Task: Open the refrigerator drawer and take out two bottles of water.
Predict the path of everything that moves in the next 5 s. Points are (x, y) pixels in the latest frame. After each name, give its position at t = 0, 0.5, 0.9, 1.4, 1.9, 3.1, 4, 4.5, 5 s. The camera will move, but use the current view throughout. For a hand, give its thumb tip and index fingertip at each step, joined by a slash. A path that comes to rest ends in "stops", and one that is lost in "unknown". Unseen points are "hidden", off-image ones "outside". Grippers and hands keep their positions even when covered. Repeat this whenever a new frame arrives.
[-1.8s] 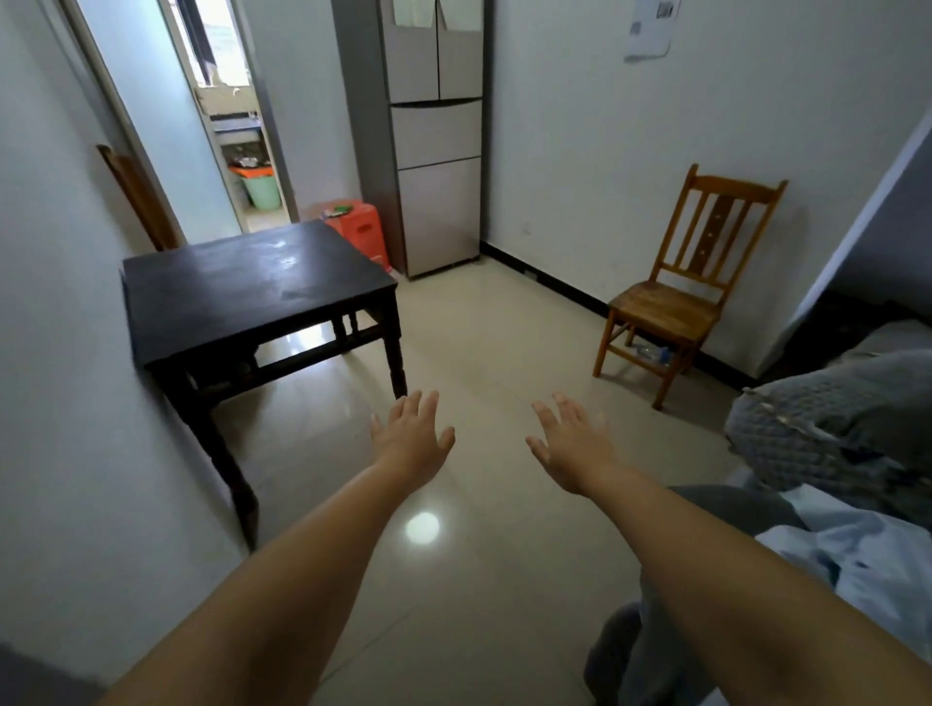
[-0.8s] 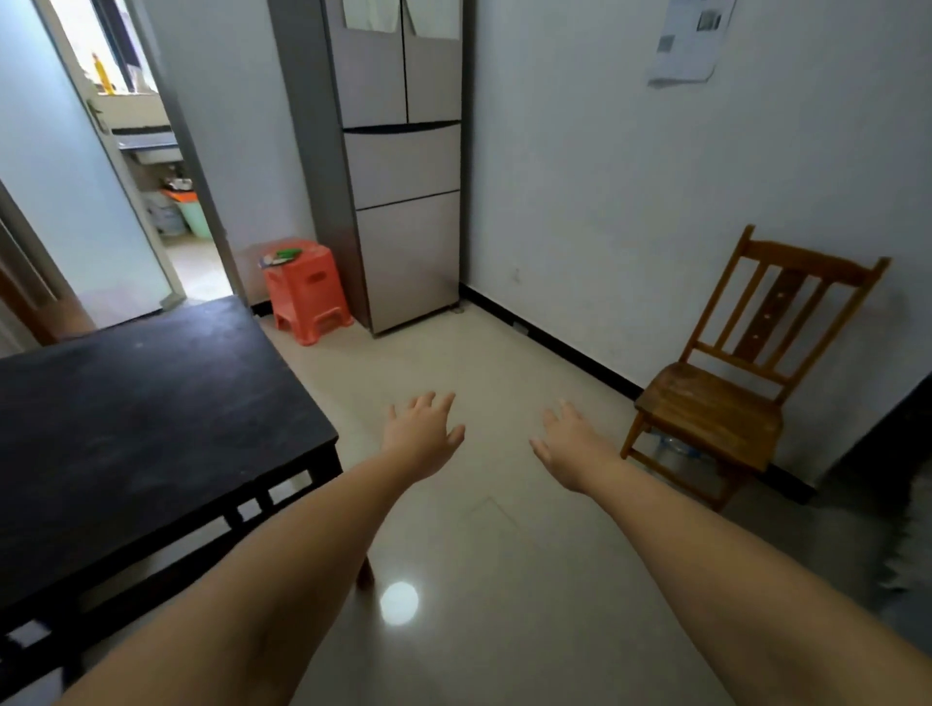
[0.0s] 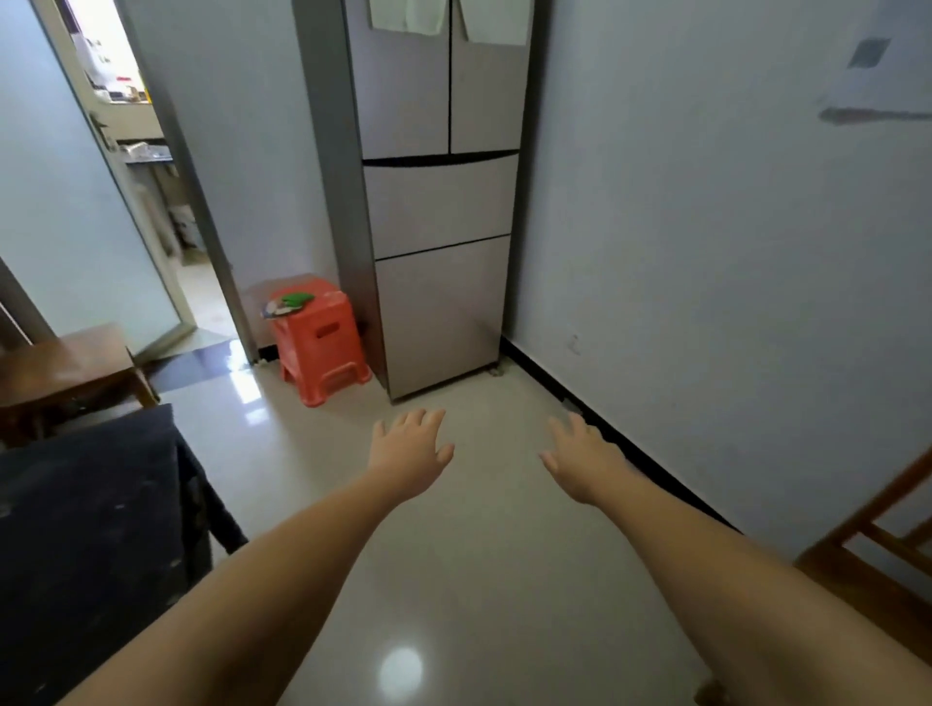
middle refrigerator door: (443, 204) (443, 204) (443, 204) (443, 204) (441, 199) (518, 220) (559, 220) (561, 219) (576, 275)
left hand: (453, 440)/(441, 405) (416, 276)/(408, 262) (406, 245)/(399, 236) (388, 207)/(377, 201) (378, 185)/(369, 190) (507, 195)/(509, 172) (592, 188)/(616, 170) (597, 189)/(621, 170) (514, 210)/(517, 211)
right hand: (544, 445)/(555, 424) (473, 288)/(482, 273) (454, 247)/(460, 237) (426, 196)/(428, 188) (395, 179)/(398, 169) (524, 177)/(528, 186) (629, 192)/(630, 172) (634, 192)/(634, 172) (549, 206)/(542, 206)

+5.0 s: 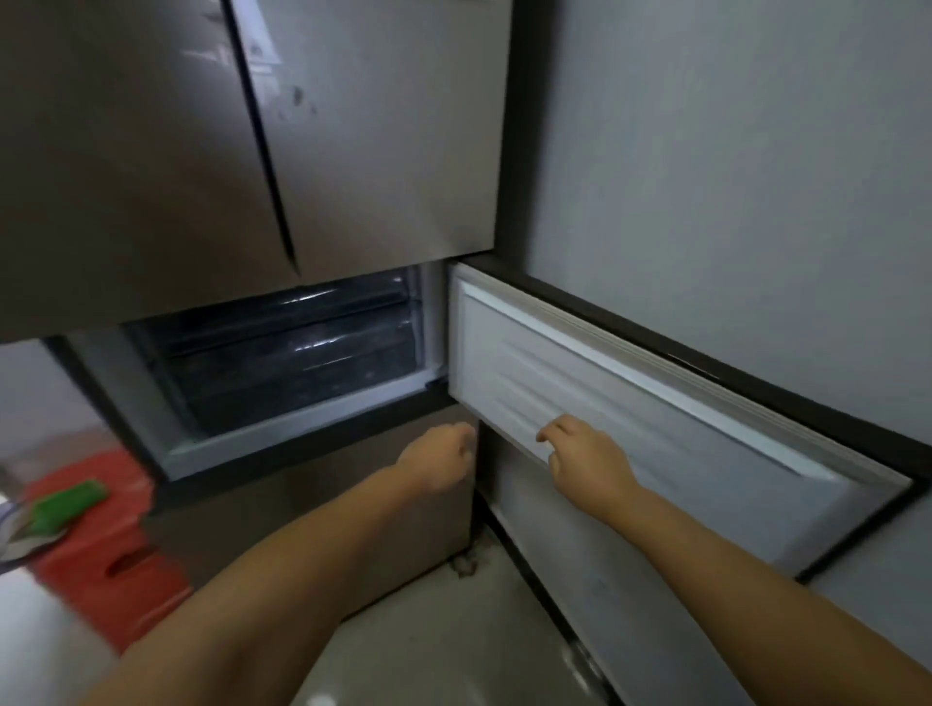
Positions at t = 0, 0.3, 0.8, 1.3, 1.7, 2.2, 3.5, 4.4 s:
clear plastic refrigerator drawer: (299, 367) (299, 367) (314, 377) (318, 377) (332, 405) (341, 433) stops
red-label water bottle: hidden hidden hidden hidden (311, 379) (311, 379) (342, 419) (345, 397)
blue-label water bottle: hidden hidden hidden hidden (393, 341) (393, 341) (417, 375) (447, 358)
left hand: (463, 452)/(474, 435) (317, 411)/(328, 413) (243, 382)/(247, 363) (247, 391)/(249, 368) (262, 453)/(262, 429) (267, 504)/(276, 478) (359, 437)/(327, 392) (376, 386)/(343, 356)
right hand: (558, 451)/(540, 436) (393, 413)/(385, 424) (357, 335)/(348, 333) (358, 347)/(349, 339) (386, 394)/(382, 387) (410, 442)/(400, 428) (391, 389)/(432, 355) (420, 353)/(437, 352)

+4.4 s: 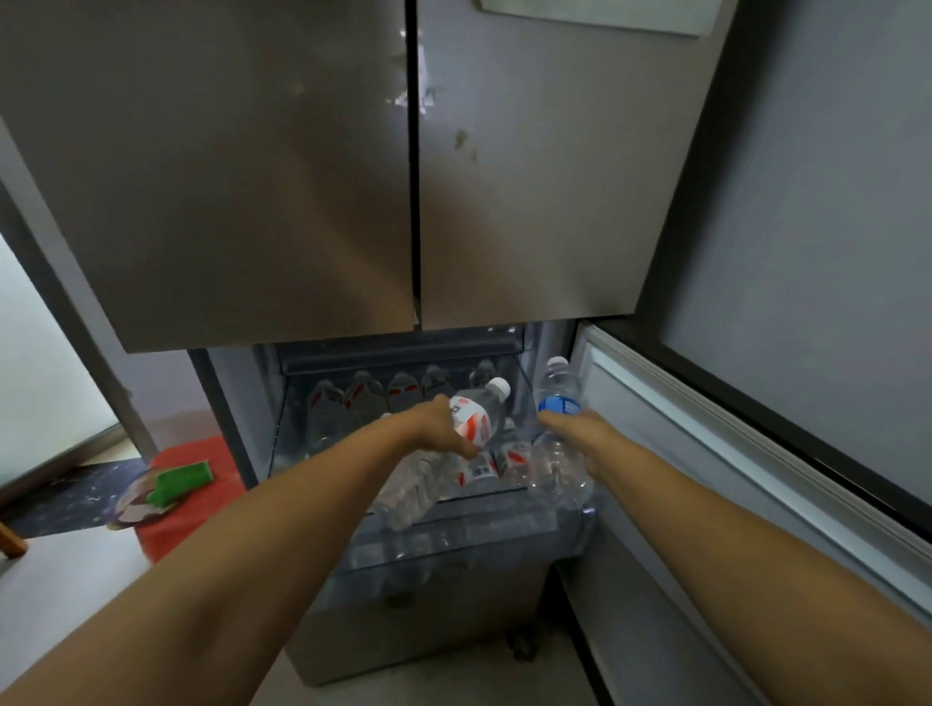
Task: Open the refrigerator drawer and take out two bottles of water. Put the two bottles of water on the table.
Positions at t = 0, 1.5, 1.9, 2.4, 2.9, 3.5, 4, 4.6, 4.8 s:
red-label water bottle: (441, 453) outside hidden hidden hidden hidden hidden hidden hidden
left hand: (477, 452)/(447, 407) outside unknown
right hand: (532, 422)/(549, 421) outside unknown

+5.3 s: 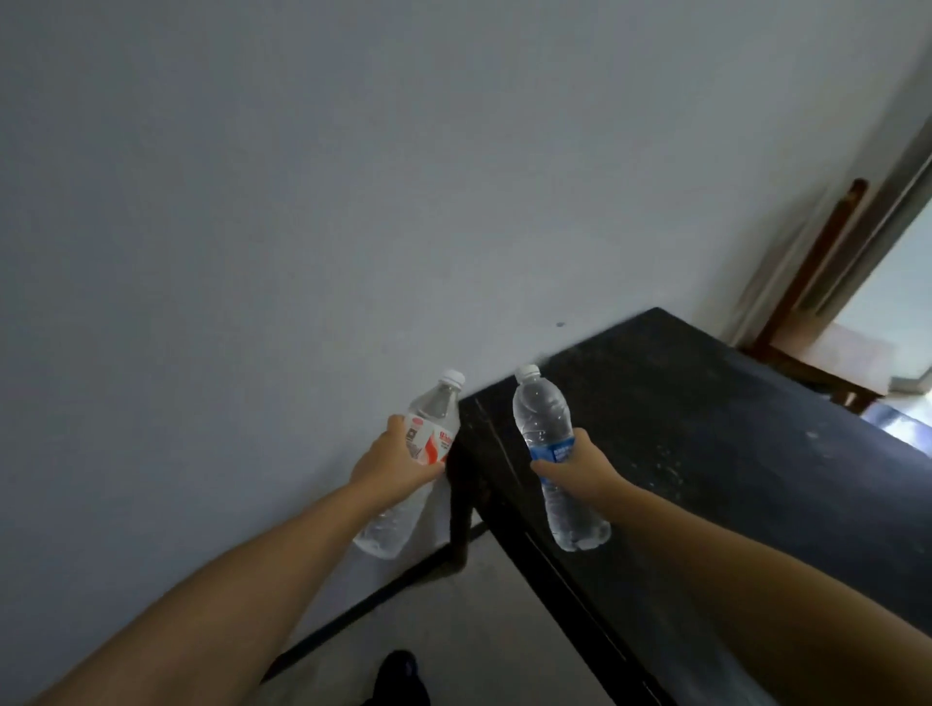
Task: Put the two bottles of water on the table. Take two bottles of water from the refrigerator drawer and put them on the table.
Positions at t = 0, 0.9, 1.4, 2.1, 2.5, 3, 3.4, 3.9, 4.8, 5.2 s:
red-label water bottle: (412, 466) (613, 329) (664, 305) (656, 305) (657, 295) (660, 300) (660, 300) hidden hidden hidden
blue-label water bottle: (558, 459) (700, 367) (718, 320) (715, 329) (717, 330) (717, 330) (717, 330) hidden hidden hidden
left hand: (447, 460)/(413, 427) (626, 335)/(620, 314) (672, 308)/(665, 291) (665, 312)/(653, 291) (659, 301)/(643, 296) (614, 315)/(612, 316) (497, 344)/(497, 342) (203, 445)/(198, 438) unknown
right hand: (534, 466)/(555, 440) (678, 365)/(708, 367) (697, 320)/(732, 322) (690, 334)/(732, 339) (711, 322)/(754, 324) (642, 350)/(657, 346) (550, 359)/(554, 351) (297, 425)/(300, 419) unknown

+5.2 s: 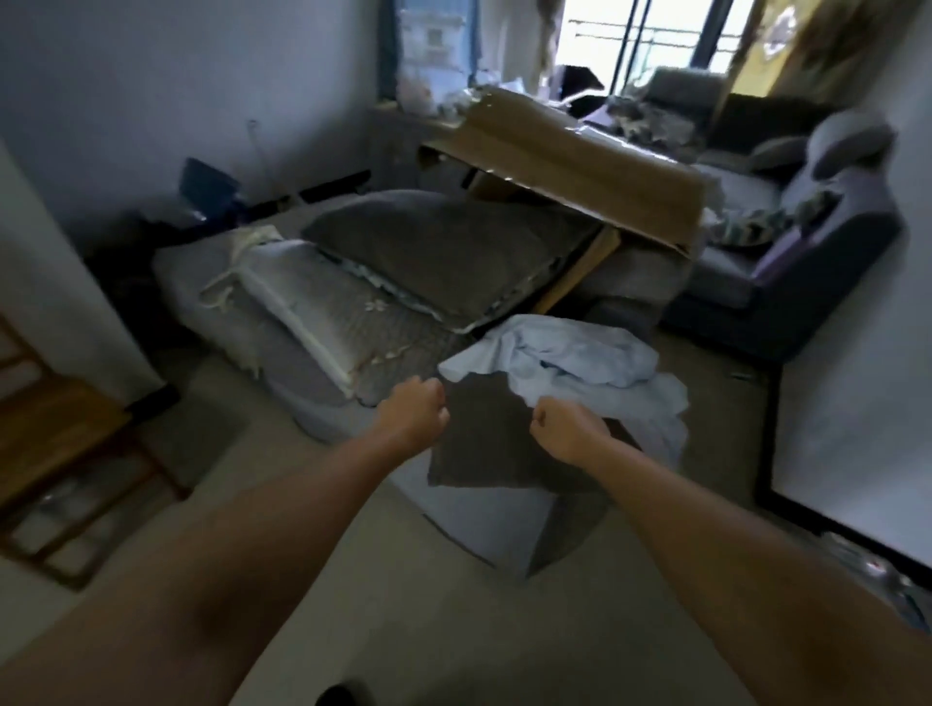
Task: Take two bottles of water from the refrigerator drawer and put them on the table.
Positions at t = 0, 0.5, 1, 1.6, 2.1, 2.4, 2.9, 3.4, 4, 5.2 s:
left hand: (441, 405)/(434, 404) (168, 351)/(170, 352) outside outside unknown
right hand: (534, 417)/(535, 425) (261, 333)/(272, 340) outside outside outside unknown

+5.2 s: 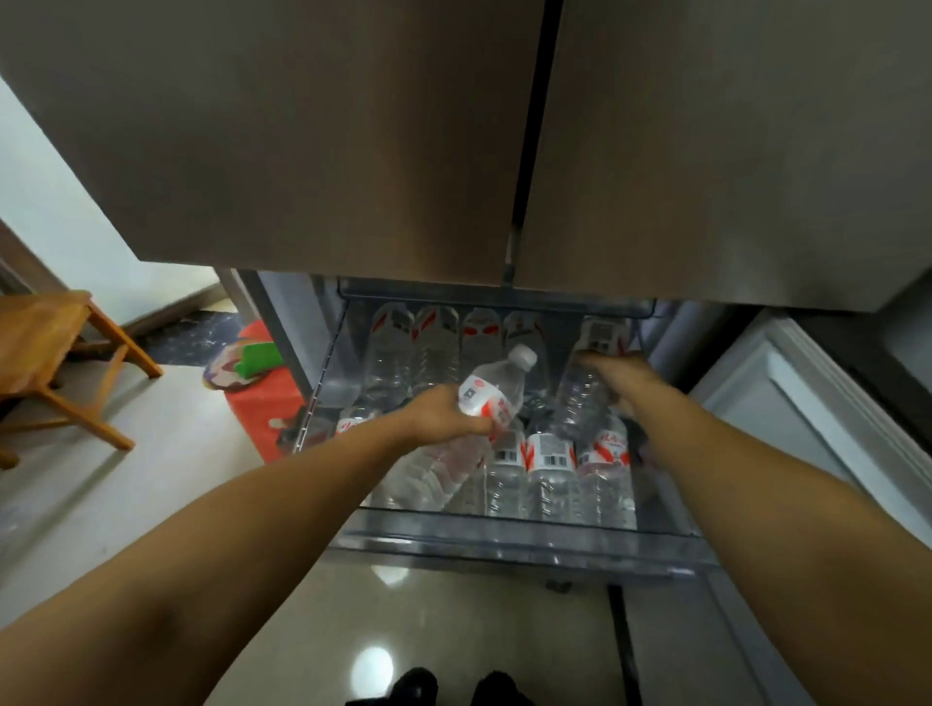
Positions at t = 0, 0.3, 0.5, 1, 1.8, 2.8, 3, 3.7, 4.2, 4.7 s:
red-label water bottle: (463, 429) (496, 416) (539, 437) (716, 667) hidden hidden hidden hidden hidden hidden
red-label water bottle: (590, 378) (622, 414) (649, 458) outside hidden hidden hidden hidden hidden hidden
left hand: (500, 430)/(492, 418) (537, 384)/(523, 399) (585, 406)/(582, 428) outside/(787, 665) unknown
right hand: (571, 354)/(588, 353) (614, 387)/(604, 390) (663, 415)/(633, 415) outside unknown

